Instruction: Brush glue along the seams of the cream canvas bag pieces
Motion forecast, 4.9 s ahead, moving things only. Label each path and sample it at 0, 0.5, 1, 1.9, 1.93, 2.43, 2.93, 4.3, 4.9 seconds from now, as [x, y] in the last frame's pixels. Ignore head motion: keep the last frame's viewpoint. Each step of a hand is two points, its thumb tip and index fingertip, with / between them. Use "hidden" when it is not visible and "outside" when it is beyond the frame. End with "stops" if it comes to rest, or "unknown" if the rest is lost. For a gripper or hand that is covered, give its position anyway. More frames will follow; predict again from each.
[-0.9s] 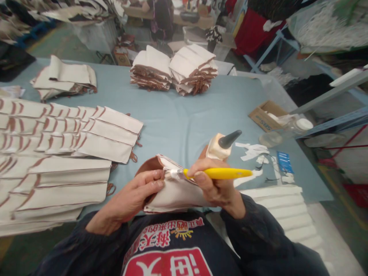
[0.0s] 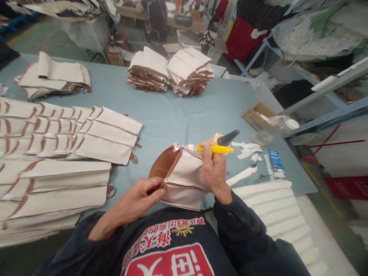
yellow-handled glue brush: [210, 149] [218, 191] [225, 240] [223, 185] [223, 183] [240, 182] [215, 176] [229, 163] [229, 165]
cream canvas bag with brown trim: [181, 178] [163, 193] [170, 179] [172, 188] [173, 190] [183, 201] [182, 206] [162, 175] [167, 173]
left hand: [166, 191]/[167, 199] [159, 198]/[157, 211] [162, 201]/[162, 217] [169, 186]/[168, 187] [170, 186]/[168, 188] [173, 188]/[172, 193] [175, 193]/[177, 195] [152, 182]/[150, 182] [157, 193]/[151, 197]
right hand: [206, 145]/[199, 147] [204, 183]/[196, 186] [199, 228]/[186, 229] unknown

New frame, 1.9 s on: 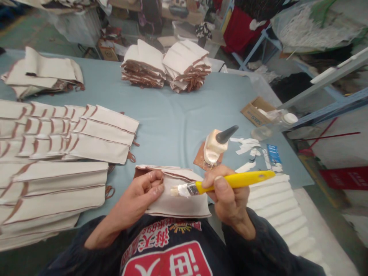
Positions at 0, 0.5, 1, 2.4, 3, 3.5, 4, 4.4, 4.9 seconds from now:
yellow-handled glue brush: [223, 182] [241, 182] [214, 176] [228, 159] [228, 162] [223, 163] [241, 165] [233, 189] [212, 201]
cream canvas bag with brown trim: [171, 190] [182, 201] [181, 206] [161, 173] [166, 172] [168, 171] [175, 175] [173, 175] [168, 173]
left hand: [169, 186]/[167, 188] [172, 188]/[171, 193] [173, 193]/[176, 194] [151, 181]/[149, 181] [156, 193]/[151, 196] [157, 183]/[157, 182] [160, 187]/[167, 189] [162, 192]/[165, 207] [160, 191]/[165, 204]
right hand: [213, 177]/[198, 185] [212, 178]/[200, 183] [191, 175]/[187, 181] [230, 155]/[221, 162] [229, 157]/[220, 164] [220, 161]/[217, 159] [243, 162]/[232, 162] [229, 183]/[213, 187] [207, 193]/[196, 197]

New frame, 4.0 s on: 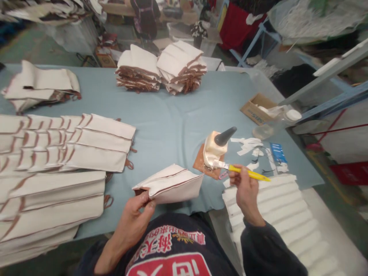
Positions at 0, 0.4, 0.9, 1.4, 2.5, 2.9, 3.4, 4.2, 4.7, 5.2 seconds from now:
yellow-handled glue brush: [240, 170] [224, 210] [202, 221] [207, 218] [206, 205] [212, 207] [206, 202] [218, 199] [199, 218] [210, 207]
cream canvas bag with brown trim: [170, 185] [166, 187] [160, 185] [161, 185] [173, 222] [167, 224] [160, 222] [154, 195] [151, 180] [157, 177]
left hand: [153, 199]/[161, 201] [154, 206]/[156, 224] [152, 205]/[157, 220] [154, 203]/[159, 218] [162, 210]/[160, 210] [154, 214]/[153, 213] [148, 214]/[146, 211] [137, 207]/[140, 221] [142, 207]/[146, 222] [149, 204]/[154, 217]
right hand: [241, 167]/[231, 167] [219, 202]/[203, 205] [197, 213]/[186, 216] [197, 207]/[187, 213] [200, 204]/[188, 202] [197, 206]/[185, 205] [200, 204]/[186, 195] [219, 197]/[204, 192] [200, 201]/[187, 208] [205, 197]/[192, 204]

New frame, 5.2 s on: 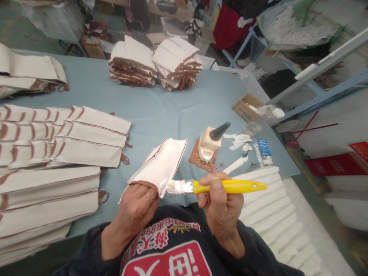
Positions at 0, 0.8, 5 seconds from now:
yellow-handled glue brush: [214, 186] [216, 173] hidden
loose pile of cream canvas bags: [30, 73] [30, 73] [23, 79]
left hand: [153, 191]/[157, 204] [150, 178]/[148, 185] [22, 86]/[28, 90]
right hand: [209, 178]/[197, 186] [220, 163]/[205, 170] unknown

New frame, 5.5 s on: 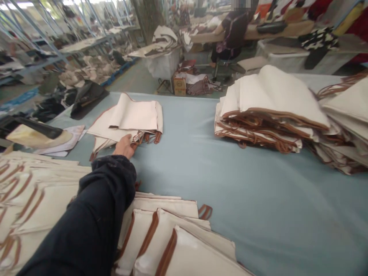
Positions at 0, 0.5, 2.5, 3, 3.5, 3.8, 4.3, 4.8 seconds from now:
loose pile of cream canvas bags: [139, 127] [157, 132] outside stops
cream canvas bag with brown trim: hidden hidden [209, 161] [242, 160] hidden hidden hidden hidden

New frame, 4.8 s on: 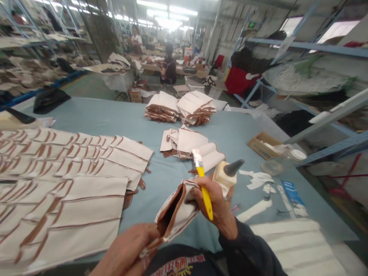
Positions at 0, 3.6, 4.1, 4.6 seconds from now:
yellow-handled glue brush: [204, 188] outside [244, 253] [245, 226]
cream canvas bag with brown trim: [177, 212] [231, 274] outside outside
left hand: [152, 244]/[164, 238] [200, 197]/[201, 192] unknown
right hand: [190, 188]/[190, 189] outside unknown

